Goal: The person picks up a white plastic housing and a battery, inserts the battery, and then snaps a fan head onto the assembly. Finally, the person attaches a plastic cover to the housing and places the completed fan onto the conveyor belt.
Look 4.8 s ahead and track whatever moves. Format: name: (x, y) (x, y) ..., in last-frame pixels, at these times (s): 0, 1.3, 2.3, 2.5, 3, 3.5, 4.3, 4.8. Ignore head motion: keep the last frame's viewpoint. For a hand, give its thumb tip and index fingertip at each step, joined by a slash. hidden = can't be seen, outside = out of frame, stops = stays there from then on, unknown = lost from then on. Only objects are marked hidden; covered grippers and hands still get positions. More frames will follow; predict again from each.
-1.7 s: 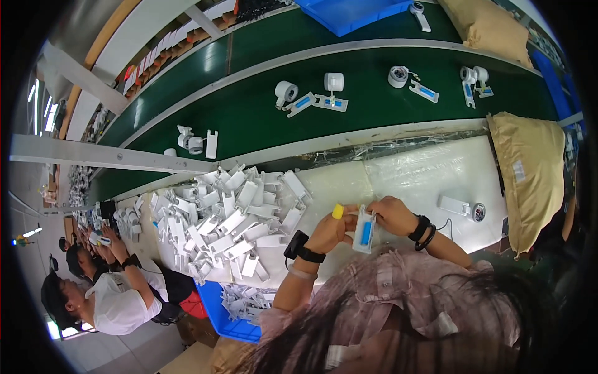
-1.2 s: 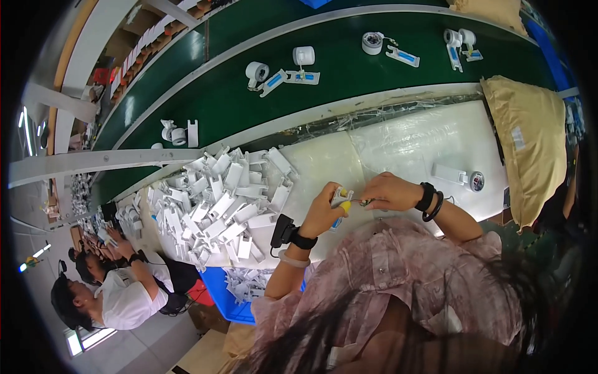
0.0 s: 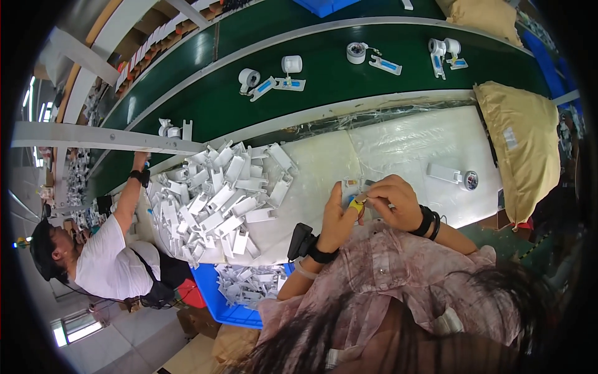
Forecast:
white fan assembly with blue battery: (355, 194) (371, 190) (363, 175) (337, 139) (279, 94) (286, 91) stops
white fan assembly with blue battery: (254, 83) (254, 83) (254, 83) (254, 83) (254, 83) (215, 90) (275, 97) (423, 171)
white fan assembly with blue battery: (291, 74) (291, 74) (291, 74) (291, 74) (291, 74) (235, 74) (332, 100) (434, 156)
left hand: (356, 203)/(356, 184) (369, 205)/(368, 186) (343, 180)/(338, 152) (351, 222)/(350, 171) (330, 180)/(340, 160) (229, 107)/(228, 97) (281, 138)/(272, 102) (397, 205)/(412, 193)
right hand: (371, 200)/(372, 195) (380, 197)/(379, 193) (372, 173)/(372, 169) (354, 135)/(354, 135) (288, 90)/(285, 83) (262, 101)/(260, 93) (345, 136)/(337, 135) (427, 186)/(425, 188)

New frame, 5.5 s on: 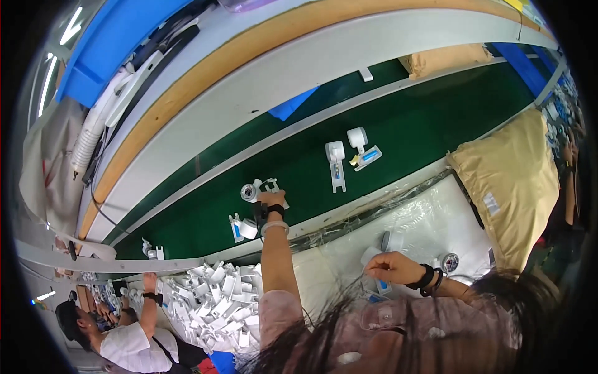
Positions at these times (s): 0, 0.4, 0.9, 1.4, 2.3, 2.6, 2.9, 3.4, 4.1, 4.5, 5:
white fan assembly with blue battery: (263, 192) (279, 222) (380, 315) (382, 324) (387, 332) (389, 334) (390, 333) (392, 333) (361, 323) (243, 249) (209, 251)
white fan assembly with blue battery: (336, 165) (336, 165) (336, 165) (336, 165) (336, 165) (336, 165) (336, 165) (336, 165) (336, 165) (336, 165) (261, 207)
left hand: (283, 194)/(273, 196) (283, 231)/(277, 225) (366, 324)/(364, 307) (382, 319)/(377, 306) (381, 328)/(382, 308) (384, 328)/(379, 308) (384, 327)/(381, 310) (385, 325)/(383, 307) (345, 302)/(346, 289) (255, 249)/(236, 246) (260, 216)/(262, 213)
right hand: (372, 275)/(369, 273) (353, 264)/(351, 256) (394, 307)/(387, 301) (404, 303)/(404, 303) (397, 319)/(396, 321) (396, 321)/(396, 322) (396, 319)/(396, 321) (398, 321)/(397, 320) (382, 306)/(380, 300) (378, 288)/(371, 281) (369, 288)/(363, 284)

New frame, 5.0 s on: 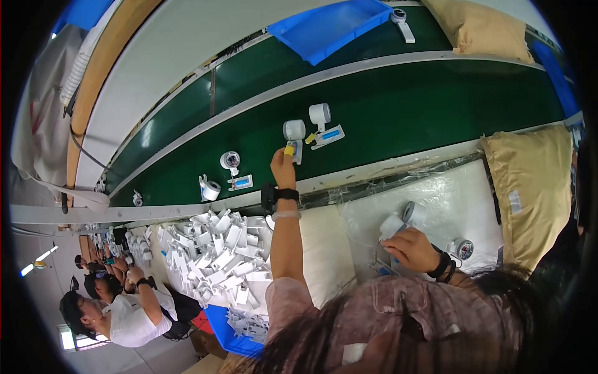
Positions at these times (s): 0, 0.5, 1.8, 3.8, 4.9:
white fan assembly with blue battery: (294, 140) (375, 291) (402, 309) (413, 296) (376, 190)
left hand: (288, 151)/(290, 148) (365, 275)/(373, 272) (386, 270)/(393, 257) (396, 282)/(396, 261) (296, 197)/(292, 188)
right hand: (391, 250)/(386, 245) (388, 260)/(378, 248) (408, 273)/(409, 268) (407, 279)/(409, 278) (384, 165)/(385, 164)

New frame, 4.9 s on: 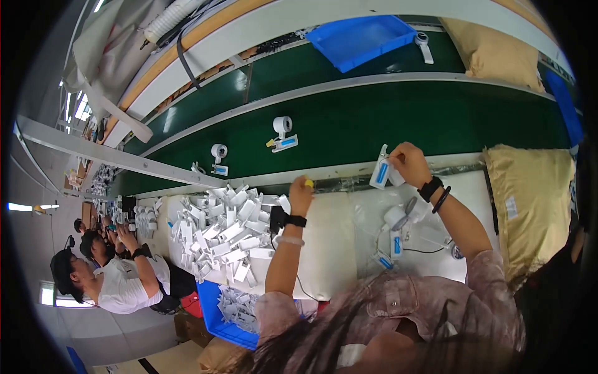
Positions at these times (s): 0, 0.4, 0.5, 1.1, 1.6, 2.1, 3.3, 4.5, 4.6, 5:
white fan assembly with blue battery: (386, 170) (379, 132) (373, 142) stops
white fan assembly with blue battery: (283, 134) (281, 138) (275, 141) (301, 155) (370, 260) (391, 273) (401, 260) stops
left hand: (310, 186)/(307, 178) (269, 153)/(261, 150) (267, 151)/(261, 148) (291, 149)/(294, 144) (385, 261)/(391, 243) (389, 276)/(395, 266) (395, 270)/(404, 256) (400, 276)/(406, 260) (402, 276)/(407, 260) (401, 271)/(402, 257)
right hand: (393, 160)/(394, 159) (393, 145)/(392, 137) (392, 154)/(390, 147) (397, 209)/(396, 201) (395, 260)/(395, 257) (406, 274)/(403, 271) (413, 267)/(415, 263) stops

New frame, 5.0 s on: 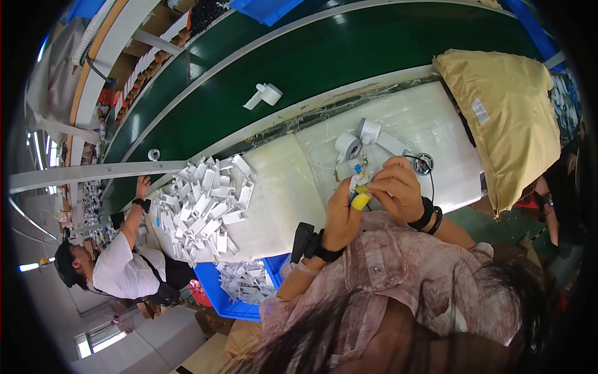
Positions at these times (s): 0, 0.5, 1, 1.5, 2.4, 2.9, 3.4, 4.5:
white fan assembly with blue battery: (347, 151) (347, 151) (347, 151) (342, 181) (329, 198) (331, 195) (341, 195) (346, 193)
white fan assembly with blue battery: (361, 186) (353, 168) (209, 110) stops
left hand: (362, 194)/(361, 179) (339, 163)/(343, 151) (286, 105)/(269, 96) (338, 194)/(325, 179) (331, 205)/(332, 187) (332, 196)/(336, 180) (342, 208)/(341, 185) (348, 208)/(344, 186)
right hand: (372, 190)/(372, 186) (371, 171)/(369, 164) (369, 173)/(363, 165) (343, 175)/(342, 175) (363, 205)/(363, 202) (357, 191)/(356, 186) (357, 200)/(356, 196) (358, 200)/(356, 195)

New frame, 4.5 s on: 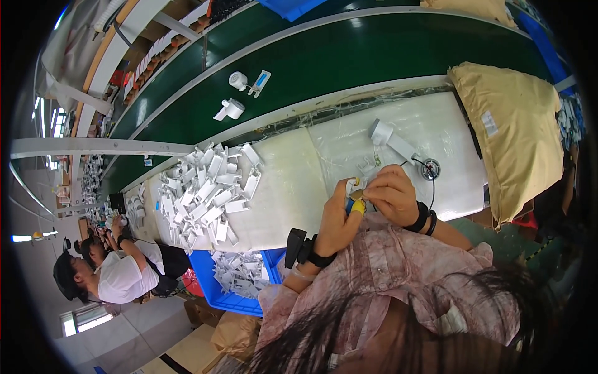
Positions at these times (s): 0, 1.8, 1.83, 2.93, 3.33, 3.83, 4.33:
white fan assembly with blue battery: (358, 190) (273, 92) (273, 98) stops
white fan assembly with blue battery: (377, 145) (377, 145) (376, 146) (346, 198) (340, 193) (359, 193) (369, 194)
left hand: (357, 205)/(355, 183) (270, 90)/(261, 83) (270, 91)/(257, 82) (346, 198)/(356, 185) (339, 188)/(345, 179) (355, 199)/(359, 181) (363, 207)/(366, 187)
right hand: (368, 198)/(368, 192) (390, 167)/(382, 158) (385, 169)/(376, 160) (364, 207)/(361, 201) (372, 193)/(369, 185) (377, 197)/(377, 191) (378, 200)/(379, 195)

